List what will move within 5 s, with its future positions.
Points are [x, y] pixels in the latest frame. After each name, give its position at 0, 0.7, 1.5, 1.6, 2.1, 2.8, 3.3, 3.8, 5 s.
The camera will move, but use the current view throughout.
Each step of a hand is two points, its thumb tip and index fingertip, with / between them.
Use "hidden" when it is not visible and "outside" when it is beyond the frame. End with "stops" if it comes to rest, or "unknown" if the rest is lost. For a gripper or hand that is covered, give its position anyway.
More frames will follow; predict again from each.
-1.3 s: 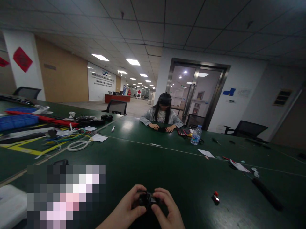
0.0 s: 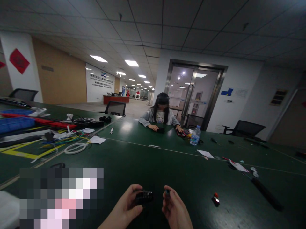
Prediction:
small black electronic device: [144, 196] [144, 197] [145, 198] [146, 198] [143, 201] [144, 203] [145, 201] [145, 202] [147, 201]
small gray metallic insert: [168, 192] [164, 192] [162, 191] [158, 194] [150, 204] [150, 206] [149, 206] hidden [150, 203]
left hand: [143, 206]/[143, 190] [143, 207]/[143, 189] [145, 208]/[144, 190] [145, 210]/[145, 191] [146, 212]/[145, 193] [146, 212]/[145, 194] [144, 209]/[145, 193] stops
right hand: [171, 188]/[166, 187] [168, 191]/[166, 187] [164, 192]/[163, 187] [158, 197]/[157, 191] [152, 211]/[149, 202] [152, 215]/[148, 203] [152, 218]/[147, 204] [152, 213]/[147, 207] [154, 215]/[153, 195]

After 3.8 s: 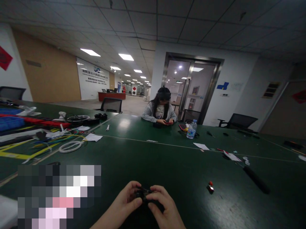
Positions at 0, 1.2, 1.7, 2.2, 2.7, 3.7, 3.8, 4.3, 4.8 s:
small gray metallic insert: hidden [148, 195] [147, 196] [147, 196] [148, 198] [148, 199] [148, 199] [152, 194] [162, 184]
left hand: [142, 199]/[143, 189] [142, 201]/[144, 187] [142, 201]/[144, 184] [143, 204]/[145, 184] [145, 205]/[145, 189] [146, 206]/[146, 189] [145, 206]/[146, 189] [144, 204]/[145, 190] [141, 198]/[143, 188]
right hand: [150, 204]/[145, 199] [152, 205]/[150, 187] [151, 205]/[147, 195] [153, 205]/[149, 192] [150, 208]/[147, 195] [150, 206]/[148, 197] [150, 207]/[147, 197] [152, 199]/[151, 192] [166, 184]/[162, 179]

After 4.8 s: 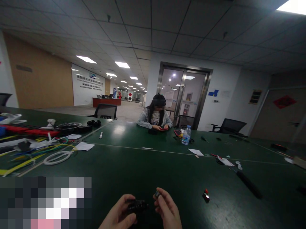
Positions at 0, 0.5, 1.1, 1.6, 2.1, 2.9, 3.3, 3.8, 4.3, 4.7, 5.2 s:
small gray metallic insert: [157, 195] [160, 194] [160, 194] [151, 203] [143, 211] [140, 208] [142, 212] [142, 212] [151, 201] [158, 194] [165, 194]
left hand: [134, 213]/[137, 201] [134, 214]/[138, 201] [137, 216]/[138, 202] [138, 219]/[138, 203] [138, 223]/[139, 204] [135, 217]/[138, 198] [136, 223]/[139, 202] [139, 223]/[140, 203] [136, 218]/[138, 202] [134, 214]/[137, 199] [135, 215]/[136, 199]
right hand: [161, 195]/[157, 190] [163, 193]/[158, 190] [163, 194]/[160, 191] [152, 204]/[150, 198] [144, 219]/[141, 208] [146, 216]/[142, 201] [144, 219]/[141, 207] [143, 219]/[141, 209] [152, 204]/[150, 197] [160, 196]/[159, 187] [168, 191]/[165, 187]

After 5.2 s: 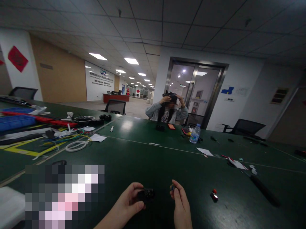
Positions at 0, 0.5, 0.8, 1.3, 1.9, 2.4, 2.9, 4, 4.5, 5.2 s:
left hand: [145, 203]/[145, 189] [144, 202]/[145, 189] [145, 202]/[145, 189] [142, 196]/[143, 185] [142, 199]/[143, 187] stops

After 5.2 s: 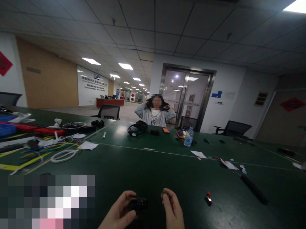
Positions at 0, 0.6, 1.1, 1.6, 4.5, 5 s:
small gray metallic insert: [163, 195] [152, 202] [145, 210] [145, 210] hidden hidden
left hand: [134, 210]/[136, 196] [137, 216]/[139, 198] [138, 218]/[139, 200] [138, 219]/[139, 200] [135, 214]/[138, 199] unknown
right hand: [166, 193]/[163, 190] [152, 206]/[151, 197] [146, 217]/[144, 207] [146, 215]/[145, 207] unknown

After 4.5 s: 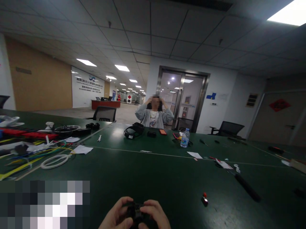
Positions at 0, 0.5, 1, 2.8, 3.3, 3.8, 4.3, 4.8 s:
small black electronic device: [135, 211] [136, 211] [137, 210] [129, 209] [130, 209] [127, 212] [126, 212] [130, 209]
small gray metallic insert: hidden hidden [138, 211] [131, 209] [132, 211] [131, 214] [131, 214] hidden

